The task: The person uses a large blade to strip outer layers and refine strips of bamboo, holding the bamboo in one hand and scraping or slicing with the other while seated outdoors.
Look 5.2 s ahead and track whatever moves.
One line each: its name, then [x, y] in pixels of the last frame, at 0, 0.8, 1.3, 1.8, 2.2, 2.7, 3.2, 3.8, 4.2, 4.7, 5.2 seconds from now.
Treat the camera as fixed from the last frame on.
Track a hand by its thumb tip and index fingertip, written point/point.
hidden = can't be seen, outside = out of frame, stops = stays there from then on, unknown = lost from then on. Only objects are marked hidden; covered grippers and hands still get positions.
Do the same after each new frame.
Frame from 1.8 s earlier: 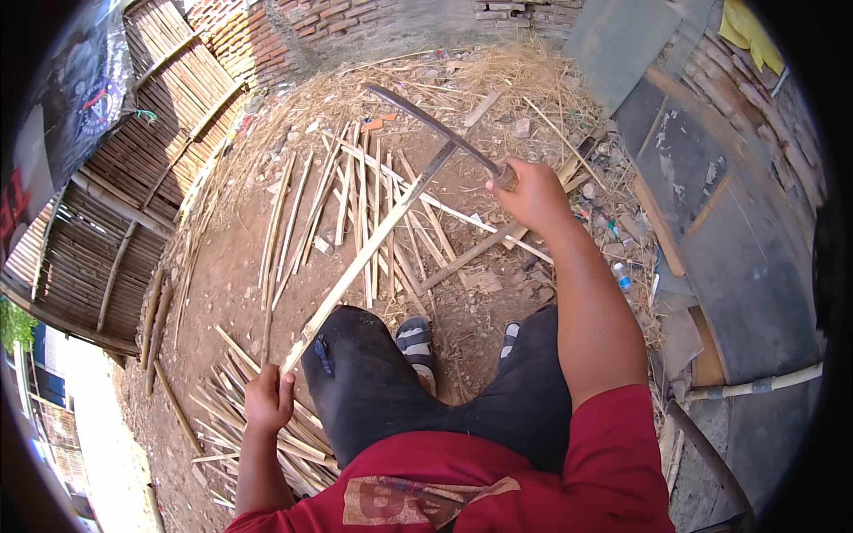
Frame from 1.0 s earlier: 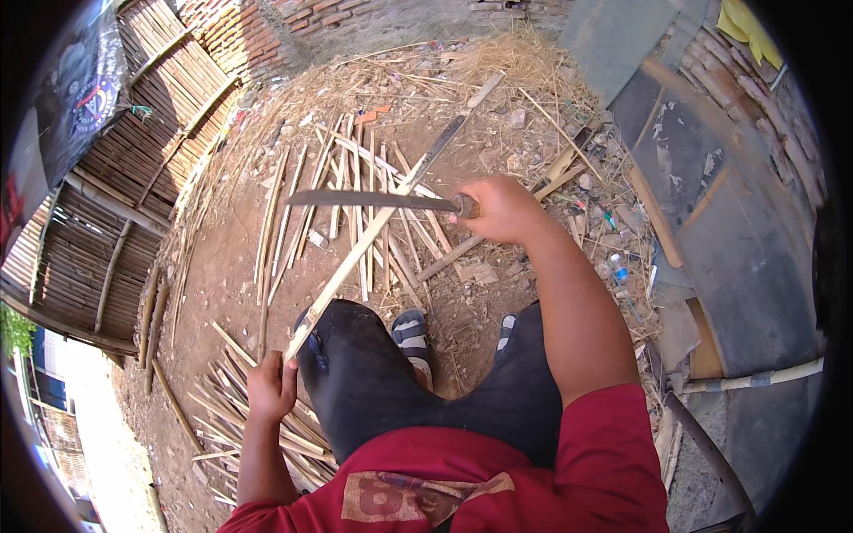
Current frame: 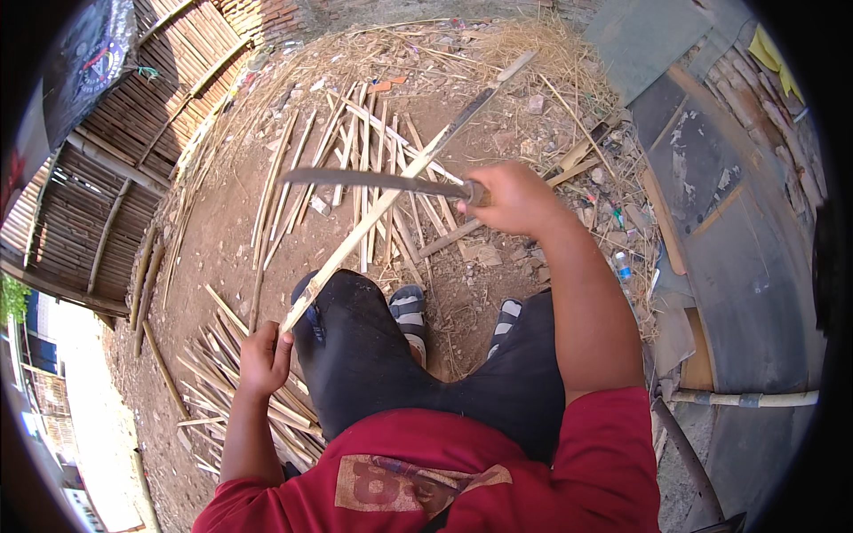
machete with wooden handle: [389, 181] [575, 126] [579, 140] [602, 157] [630, 193] [628, 198] [596, 179] [622, 125] [617, 112] [559, 82] [490, 61]
narrow bamboo strip with dark patch: [386, 200] [245, 396] [234, 377] hidden hidden hidden hidden hidden hidden hidden hidden
wide bamboo strip with blackened end: [469, 228] [469, 228] [469, 228] [469, 228] [508, 183] [513, 186] [479, 163] [465, 135] [441, 138] [485, 123] [434, 86]
left hand: [291, 332]/[274, 346] [275, 413]/[268, 426] [319, 364]/[313, 366] [417, 274]/[409, 263] [454, 258]/[448, 237] [450, 250]/[450, 239] [413, 223]/[417, 193] [381, 199]/[369, 161] [359, 204]/[351, 165] [392, 145]/[368, 103] [420, 7]/[438, 26]
right hand: [472, 202]/[484, 186] [562, 164]/[572, 172] [564, 168]/[575, 179] [588, 192]/[597, 199] [615, 228]/[623, 235] [614, 233]/[623, 240] [587, 216]/[597, 223] [580, 131]/[591, 140] [563, 120]/[576, 127] [509, 111]/[530, 111] [452, 127]/[471, 119]

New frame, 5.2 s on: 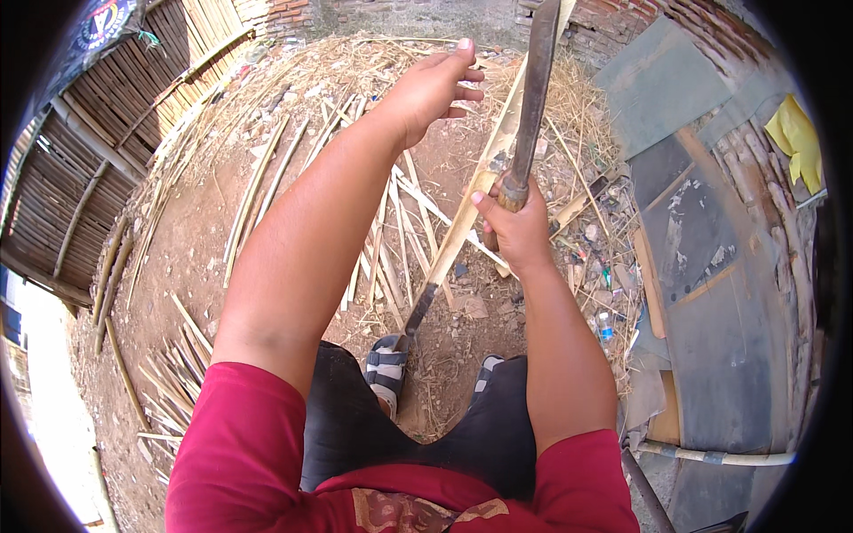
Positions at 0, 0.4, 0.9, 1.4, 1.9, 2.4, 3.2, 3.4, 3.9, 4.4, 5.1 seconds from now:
machete with wooden handle: [529, 123] [476, 126] [469, 166] [489, 174] [490, 188] [484, 193] [386, 245] [423, 198] [426, 219] [390, 197] [382, 237]
wide bamboo strip with blackened end: [488, 167] [467, 133] [410, 124] [365, 179] [389, 192] [363, 207] [363, 207] [358, 213] [354, 211] [358, 208] [342, 190]
left hand: [471, 44]/[478, 67] outside outside [265, 28]/[311, 63] [279, 36]/[330, 70] [249, 51]/[308, 78] [267, 56]/[292, 58] [254, 60]/[280, 57] [254, 69]/[281, 76] [258, 66]/[286, 77] [263, 35]/[288, 59]
right hand: [475, 192]/[495, 184] [463, 227]/[475, 205] [495, 239]/[508, 218] [500, 239]/[510, 220] [499, 239]/[515, 219] [497, 249]/[511, 223] [404, 294]/[421, 281] [416, 267]/[431, 259] [414, 286]/[430, 270] [387, 289]/[402, 267] [403, 300]/[420, 277]

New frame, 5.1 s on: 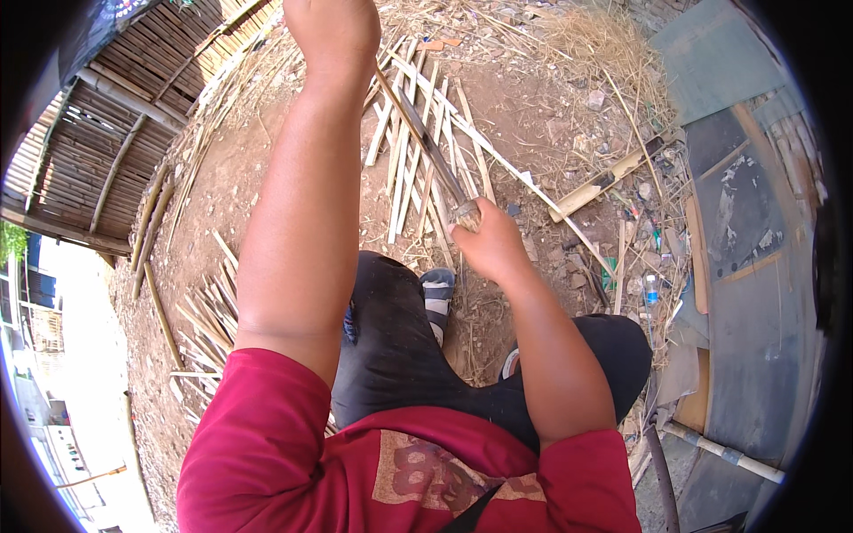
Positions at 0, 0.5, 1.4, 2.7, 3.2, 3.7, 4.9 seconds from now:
machete with wooden handle: [436, 160] [441, 175] [454, 123] [464, 131] [460, 171] [437, 161] [483, 133]
wide bamboo strip with blackened end: [397, 104] [404, 117] [413, 120] [408, 122] stops
right hand: [456, 225]/[473, 205] [463, 226]/[481, 209] [460, 220]/[475, 196] [455, 223]/[471, 200] [445, 226]/[449, 220] [450, 236]/[461, 217] [466, 198]/[484, 173]

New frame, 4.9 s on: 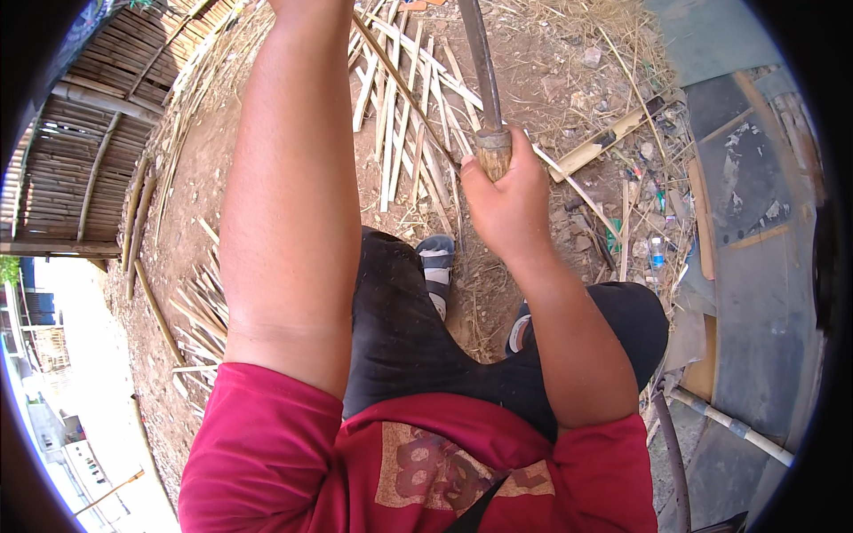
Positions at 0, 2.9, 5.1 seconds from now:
machete with wooden handle: [486, 87] [454, 152] [459, 207]
right hand: [470, 160]/[488, 132] [457, 213]/[469, 204] [465, 252]/[471, 245]

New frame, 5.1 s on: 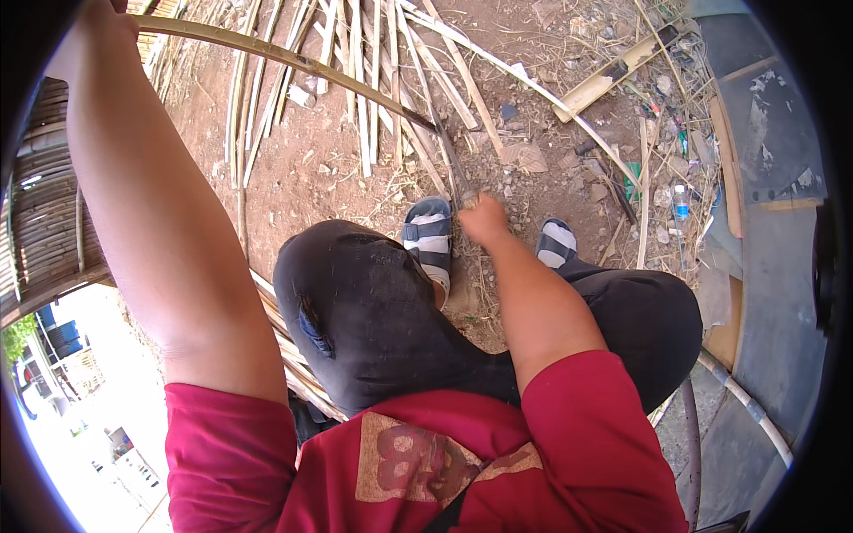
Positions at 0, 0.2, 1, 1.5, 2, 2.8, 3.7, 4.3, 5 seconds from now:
machete with wooden handle: [452, 160] [457, 118] [452, 117] [445, 156] [480, 55] [657, 15] [462, 23] outside [495, 9]
wide bamboo strip with blackened end: hidden hidden hidden [278, 81] [224, 91] [462, 50] outside [499, 3] outside
right hand: [465, 211]/[472, 201] [449, 183]/[456, 172] [448, 178]/[462, 164] [449, 198]/[464, 185] [423, 76]/[440, 87] [536, 31]/[561, 36] [605, 117]/[623, 88] [633, 90]/[644, 61] [630, 101]/[645, 77]

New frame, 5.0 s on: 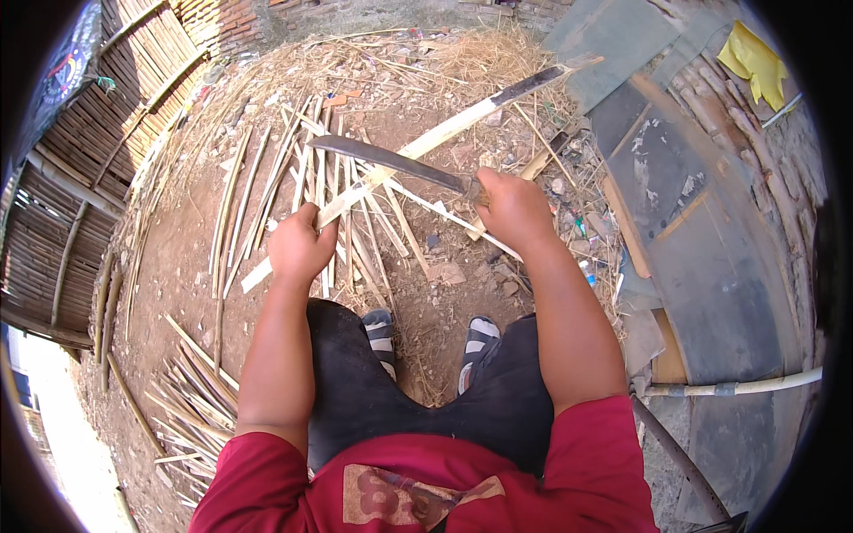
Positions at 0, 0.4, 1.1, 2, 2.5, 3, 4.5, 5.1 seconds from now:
machete with wooden handle: [404, 165] [422, 153] [459, 150] [443, 167] [450, 164] [461, 157] [430, 172] [482, 148]
wide bamboo strip with blackened end: [411, 152] [403, 136] [304, 168] [278, 200] [283, 202] stops
left hand: [330, 223]/[316, 226] [303, 217]/[289, 220] [200, 253]/[194, 252] [178, 281]/[172, 278] [187, 275]/[180, 285] [190, 280]/[182, 285] [197, 290]/[191, 290] [192, 288]/[186, 289]
right hand: [486, 202]/[494, 183] [504, 193]/[510, 174] [533, 197]/[533, 175] [522, 203]/[523, 186] [522, 202]/[523, 184] [533, 199]/[536, 188] [510, 202]/[509, 188] [542, 196]/[542, 175]

